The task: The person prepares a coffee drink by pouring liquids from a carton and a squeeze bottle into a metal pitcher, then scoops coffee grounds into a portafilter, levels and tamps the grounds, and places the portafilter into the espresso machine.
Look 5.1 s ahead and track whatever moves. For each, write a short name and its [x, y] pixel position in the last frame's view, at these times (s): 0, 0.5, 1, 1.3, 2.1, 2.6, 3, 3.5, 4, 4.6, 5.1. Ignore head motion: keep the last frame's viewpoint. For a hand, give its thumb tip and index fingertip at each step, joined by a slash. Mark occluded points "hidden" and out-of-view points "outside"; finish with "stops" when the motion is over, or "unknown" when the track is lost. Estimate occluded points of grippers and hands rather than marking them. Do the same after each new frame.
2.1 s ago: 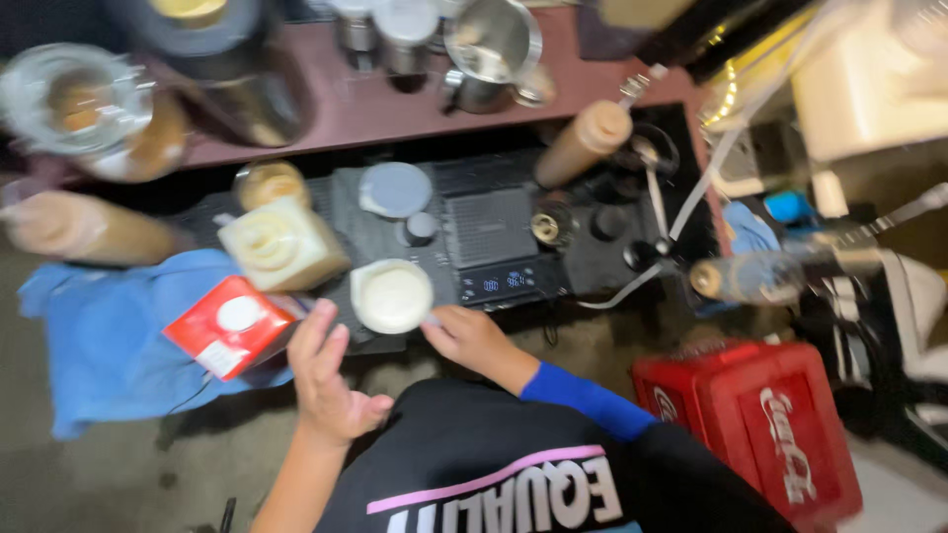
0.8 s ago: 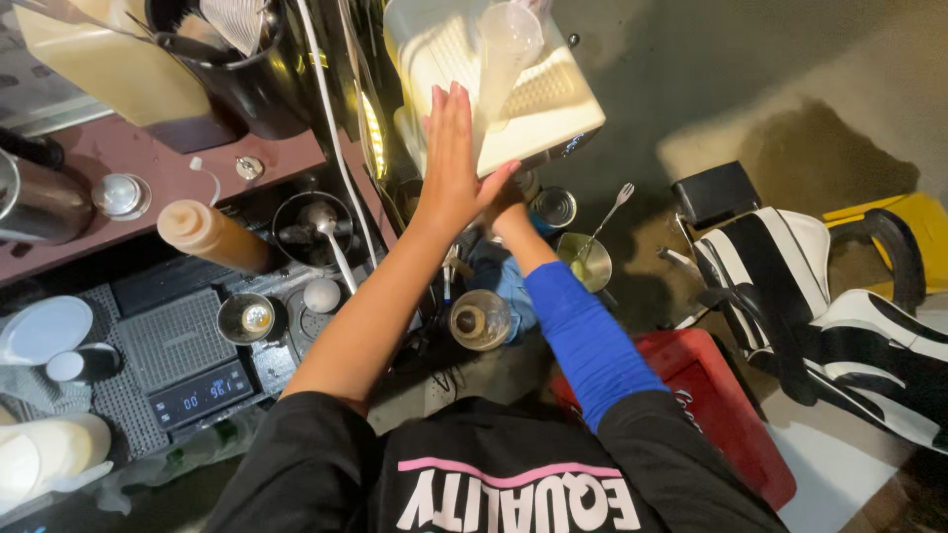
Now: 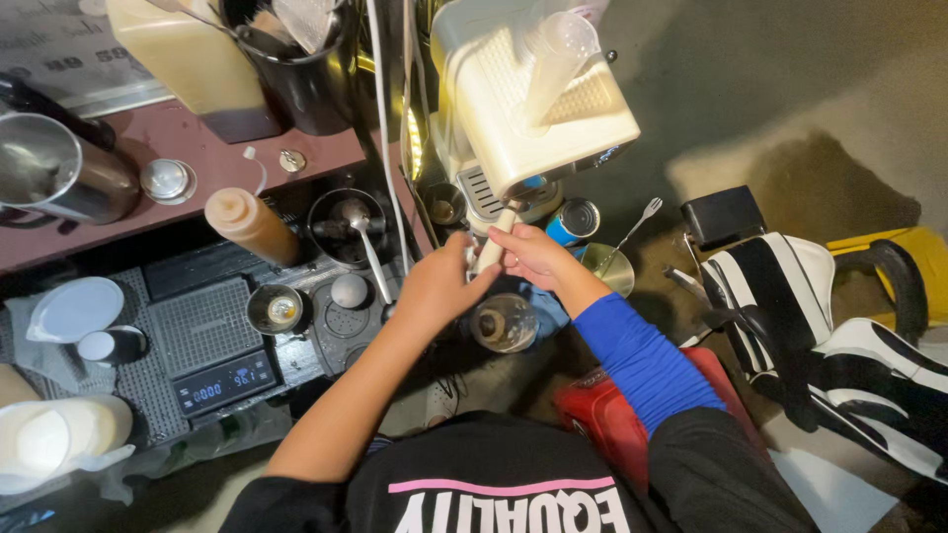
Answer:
portafilter with cream handle: [495, 241] [486, 246] [300, 270] [282, 261] [276, 280] [278, 255] [278, 230] [286, 238] [296, 251] [301, 252] [298, 275]
metal spoon: [370, 255] [370, 255] [370, 255] [370, 255] [370, 255] [362, 237] [354, 252] [358, 238] [324, 206] [354, 214] [351, 227]
round metal puck screen: hidden [510, 222] [321, 241] [295, 231] [271, 161] stops
small metal puck screen lifter: [292, 161] [292, 161] [276, 170] [282, 190] [271, 161] stops
left hand: [494, 272]/[467, 250] [463, 287]/[461, 260] [284, 328]/[273, 282] [273, 325]/[256, 284] [261, 350]/[253, 310] [265, 321]/[254, 280] [264, 296]/[255, 257] [273, 300]/[257, 261] [286, 307]/[275, 273] [284, 307]/[278, 274] [272, 334]/[273, 300]
right hand: [496, 231]/[485, 236] [513, 276]/[530, 275] [273, 171]/[279, 158] [283, 191]/[296, 188] [327, 229]/[342, 217] [382, 249]/[379, 237] [385, 278]/[375, 269] [385, 266]/[385, 259] [347, 205]/[356, 200] [359, 210]/[378, 205] [378, 235]/[374, 228]

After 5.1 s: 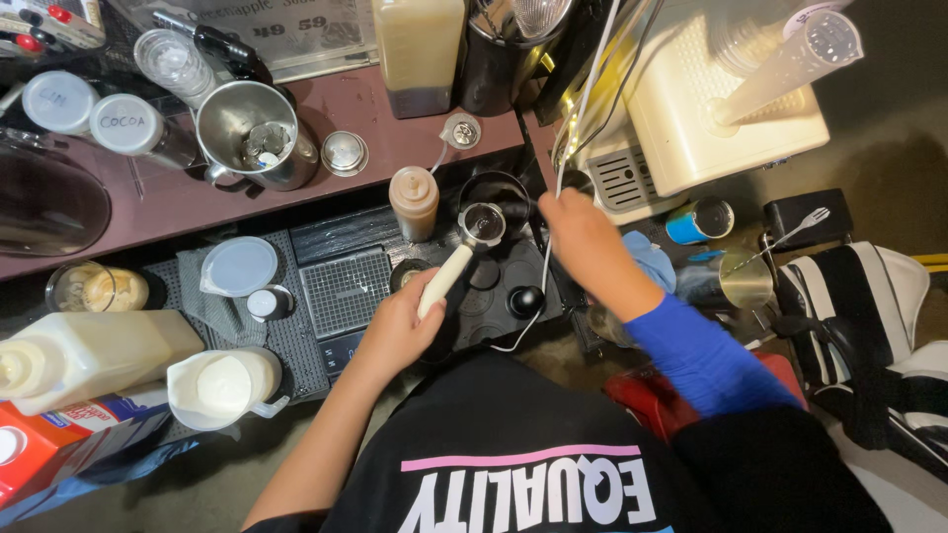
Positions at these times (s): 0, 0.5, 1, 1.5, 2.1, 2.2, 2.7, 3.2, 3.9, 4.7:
portafilter with cream handle: [468, 247] [466, 233] [471, 229] [465, 224] [454, 210] [458, 212] [442, 203] [450, 196] [455, 200] [455, 203]
left hand: [443, 303]/[439, 269] [452, 292]/[441, 264] [462, 295]/[466, 284] [452, 286]/[443, 269] [439, 275]/[423, 254] [438, 280]/[424, 259] [429, 271]/[412, 247] [434, 265]/[419, 239] [433, 267]/[423, 241] [443, 278]/[441, 259]
right hand: [550, 216]/[549, 210] [556, 239]/[555, 227] [533, 245]/[525, 232] [571, 222]/[556, 211] [548, 210]/[544, 204] [545, 205]/[545, 205] [551, 233]/[545, 220] [550, 238]/[553, 232] [557, 229]/[563, 226] [568, 231]/[560, 206]

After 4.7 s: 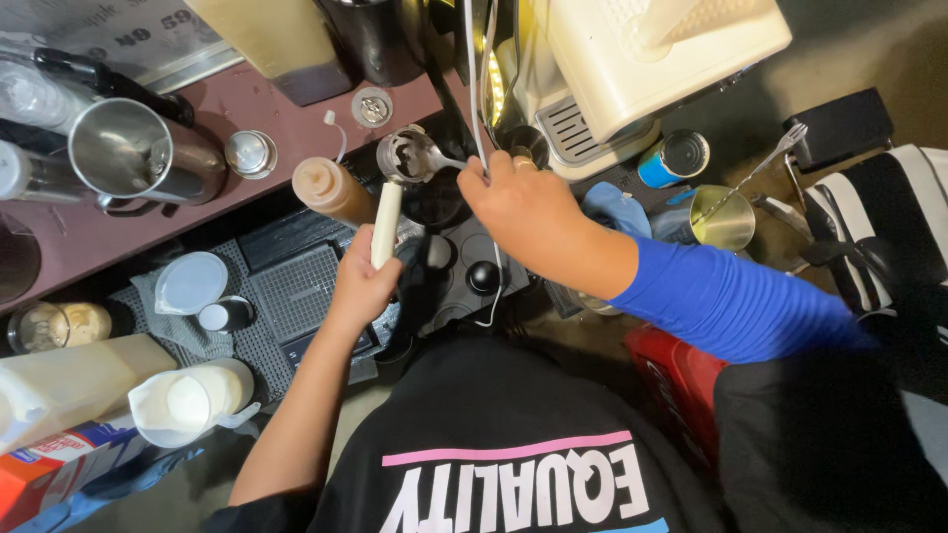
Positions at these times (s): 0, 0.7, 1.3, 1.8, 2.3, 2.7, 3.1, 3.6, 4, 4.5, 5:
portafilter with cream handle: [396, 184] [402, 192] [398, 182] [404, 188] [396, 177] [385, 179] [381, 175] [437, 336] [500, 354] [559, 337] [603, 347]
metal spoon: [449, 161] [464, 175] [464, 167] [473, 172] [471, 164] [476, 173] [468, 156] hidden hidden hidden hidden
small blue cloth: [615, 210] [615, 210] [615, 210] [615, 210] [615, 210] [615, 210] [615, 210] [615, 210] [587, 199] [674, 249] [629, 303]
left hand: [397, 263]/[393, 244] [393, 257]/[385, 232] [392, 250]/[381, 226] [387, 254]/[372, 231] [389, 249]/[369, 227] [382, 247]/[360, 229] [381, 253]/[362, 229] [432, 409]/[435, 387] [505, 420]/[505, 401] [559, 400]/[556, 382] [599, 384]/[598, 375]
right hand: [493, 195]/[478, 169] [492, 175]/[493, 172] [496, 194]/[497, 186] [504, 181]/[501, 177] [502, 177]/[500, 170] [506, 182]/[502, 174] [497, 168]/[495, 160] [655, 231]/[641, 212] [607, 221]/[613, 194] [742, 246]/[731, 235] [633, 344]/[646, 321]

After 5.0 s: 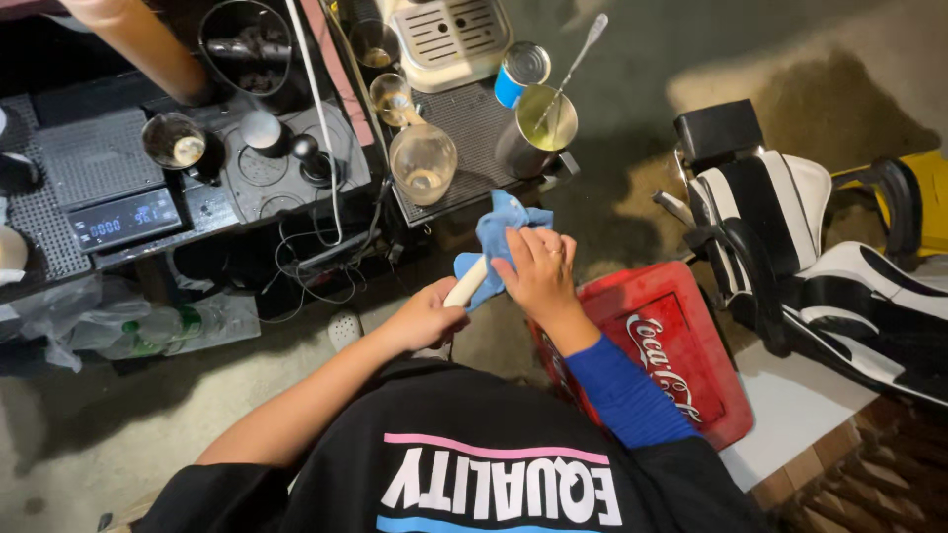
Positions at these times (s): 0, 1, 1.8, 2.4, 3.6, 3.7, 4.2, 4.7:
portafilter with cream handle: [474, 277] [480, 287] [491, 235] [490, 232] [440, 198] [445, 213] [471, 244] [508, 264]
small blue cloth: [507, 234] [508, 286] [529, 228] [533, 302] [459, 258] [481, 246] [519, 282] [539, 281]
left hand: [463, 315]/[464, 307] [440, 329]/[445, 307] [463, 291]/[460, 266] [461, 277]/[465, 260] [383, 251]/[390, 212] [395, 265]/[399, 230] [443, 293]/[456, 274] [466, 309]/[476, 288]
right hand: [494, 264]/[509, 239] [517, 287]/[530, 269] [516, 257]/[523, 229] [555, 289]/[566, 277] [486, 226]/[484, 216] [483, 229]/[485, 221] [528, 301]/[532, 268] [544, 288]/[544, 267]

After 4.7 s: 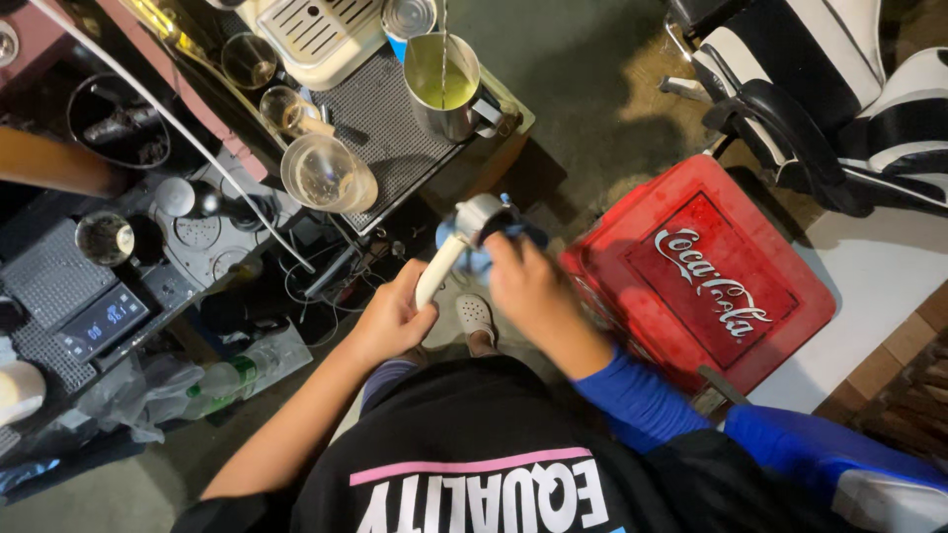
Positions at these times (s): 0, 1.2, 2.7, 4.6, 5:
portafilter with cream handle: [459, 243] [489, 219] [218, 383] [140, 278] [140, 278]
small blue cloth: [496, 249] [478, 189] [310, 122] stops
left hand: [434, 305]/[437, 280] [458, 286]/[453, 258] [328, 393]/[323, 380] unknown
right hand: [501, 256]/[490, 235] [513, 241]/[520, 235] [322, 317]/[329, 321] [169, 302]/[139, 288] [197, 302]/[167, 285]

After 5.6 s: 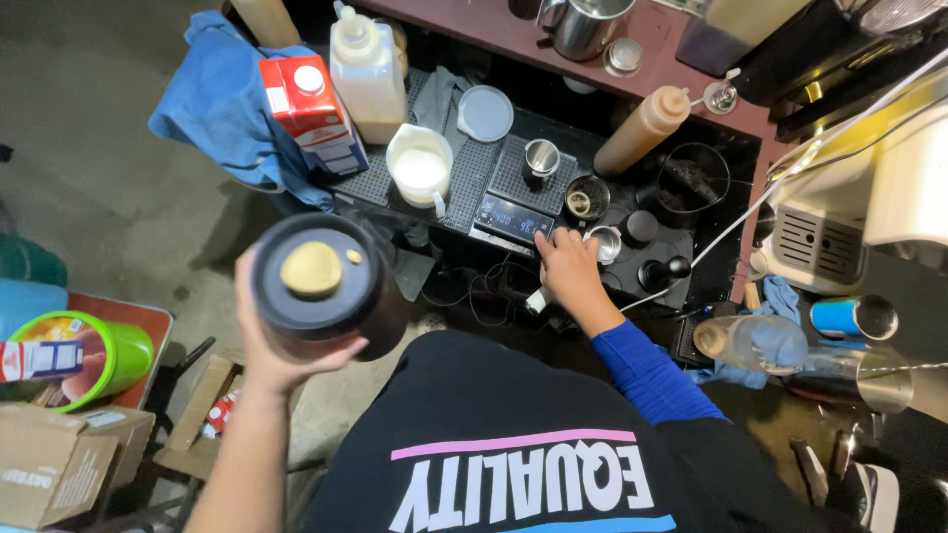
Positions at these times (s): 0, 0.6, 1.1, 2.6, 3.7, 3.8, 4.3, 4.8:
black canister with gold knob: [329, 289] [432, 302] [470, 295] [474, 288] [433, 310] [433, 308] [441, 312] [421, 290]
left hand: [360, 339]/[285, 244] [449, 353]/[401, 261] [476, 338]/[447, 256] [471, 328]/[463, 251] [432, 349]/[417, 272] [431, 351]/[417, 273] [436, 351]/[425, 273] [418, 334]/[406, 254]
right hand: [548, 259]/[537, 235] [550, 372]/[559, 373] [512, 304]/[541, 249] [563, 287]/[562, 250] [482, 295]/[480, 244] [470, 305]/[464, 258] [517, 382]/[514, 377] [485, 383]/[491, 371]

